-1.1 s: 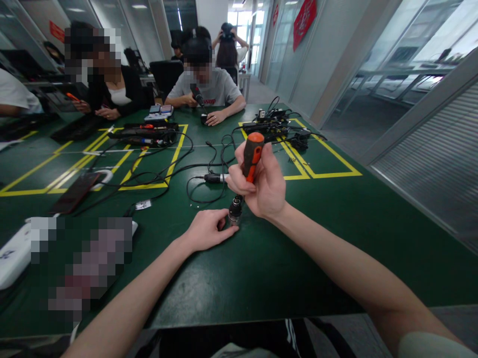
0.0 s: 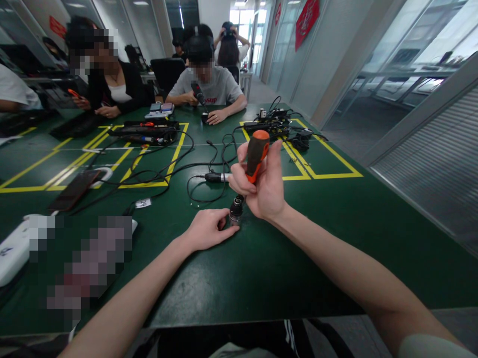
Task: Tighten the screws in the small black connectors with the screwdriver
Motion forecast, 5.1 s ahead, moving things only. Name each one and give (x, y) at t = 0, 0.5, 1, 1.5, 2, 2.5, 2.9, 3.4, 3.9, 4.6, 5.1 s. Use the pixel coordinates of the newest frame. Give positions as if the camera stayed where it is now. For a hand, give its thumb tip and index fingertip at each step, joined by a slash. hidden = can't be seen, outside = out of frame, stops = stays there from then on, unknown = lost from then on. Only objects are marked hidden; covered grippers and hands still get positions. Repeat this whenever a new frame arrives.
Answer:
orange and black screwdriver: (255, 160) (258, 159) (254, 159) (260, 157) (260, 155) (267, 154) (270, 154) (266, 154) stops
right hand: (273, 122)/(242, 166) (280, 117)/(248, 166) (267, 129)/(240, 165) (272, 112)/(251, 158) (273, 109)/(249, 145) (288, 103)/(260, 147) (290, 98)/(259, 154) (291, 108)/(255, 159) (290, 106)/(253, 160) (284, 109)/(256, 148) (280, 112)/(255, 151)

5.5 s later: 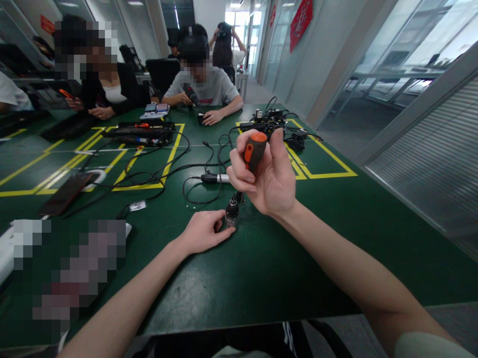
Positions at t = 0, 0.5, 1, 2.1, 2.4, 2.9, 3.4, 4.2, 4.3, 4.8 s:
right hand: (268, 114)/(243, 154) (272, 112)/(245, 160) (270, 110)/(243, 159) (270, 115)/(242, 161) (273, 114)/(240, 162) (267, 112)/(243, 163) (271, 113)/(244, 165) (269, 112)/(245, 171) (265, 116)/(244, 166) (275, 112)/(244, 165)

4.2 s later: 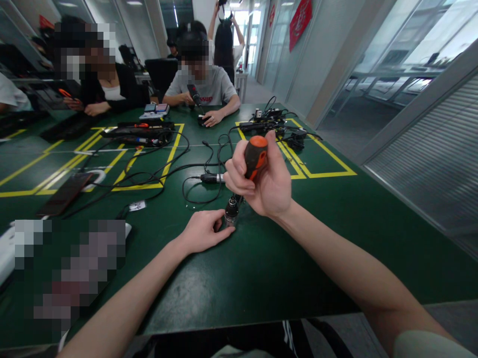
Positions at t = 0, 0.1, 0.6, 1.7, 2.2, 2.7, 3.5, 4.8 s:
right hand: (267, 112)/(244, 170) (264, 115)/(243, 165) (273, 111)/(243, 164) (271, 109)/(246, 165) (268, 116)/(245, 158) (258, 116)/(241, 156) (262, 115)/(245, 155) (265, 110)/(243, 162)

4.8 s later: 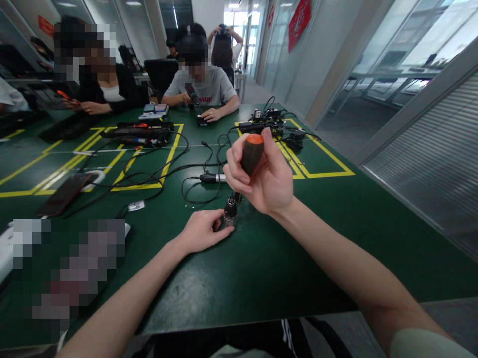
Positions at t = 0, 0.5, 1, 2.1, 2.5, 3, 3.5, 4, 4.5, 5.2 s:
right hand: (262, 111)/(241, 161) (273, 109)/(247, 167) (269, 107)/(246, 162) (264, 106)/(239, 161) (261, 108)/(240, 157) (269, 111)/(243, 153) (273, 110)/(242, 153) (270, 112)/(246, 156) (266, 117)/(242, 157) (273, 109)/(243, 160)

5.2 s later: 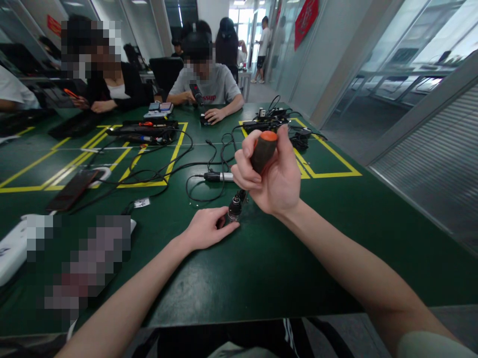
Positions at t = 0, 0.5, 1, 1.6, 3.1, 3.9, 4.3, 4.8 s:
orange and black screwdriver: (261, 155) (260, 157) (259, 156) (252, 162) (256, 163) (256, 163) (258, 160) (253, 158)
left hand: (238, 224)/(223, 228) (238, 223)/(223, 228) (237, 223)/(223, 228) (236, 226)/(223, 230) (237, 228)/(224, 230) (238, 228)/(224, 231) (238, 229)/(224, 231) (237, 228)/(231, 222)
right hand: (284, 106)/(252, 158) (272, 108)/(251, 155) (267, 117)/(247, 151) (262, 117)/(238, 163) (272, 124)/(244, 163) (267, 122)/(244, 162) (276, 119)/(246, 162) (262, 123)/(247, 159)

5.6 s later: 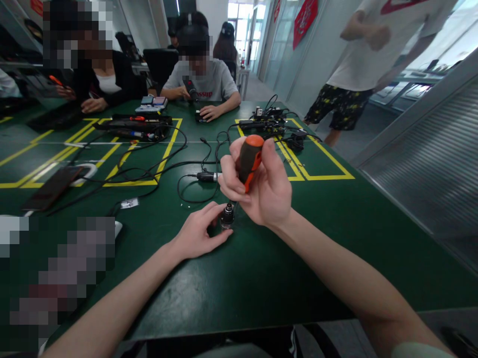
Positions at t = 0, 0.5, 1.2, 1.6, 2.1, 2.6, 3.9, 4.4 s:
left hand: (230, 230)/(230, 215) (228, 232)/(229, 220) (229, 232)/(234, 210) (229, 232)/(231, 216) (229, 232)/(232, 213) (229, 232)/(231, 214) (230, 228)/(222, 217) (229, 227)/(220, 220)
right hand: (264, 119)/(238, 164) (264, 125)/(243, 175) (269, 127)/(241, 176) (257, 126)/(233, 171) (258, 129)/(235, 176) (261, 130)/(236, 176) (266, 121)/(238, 180) (263, 124)/(241, 176)

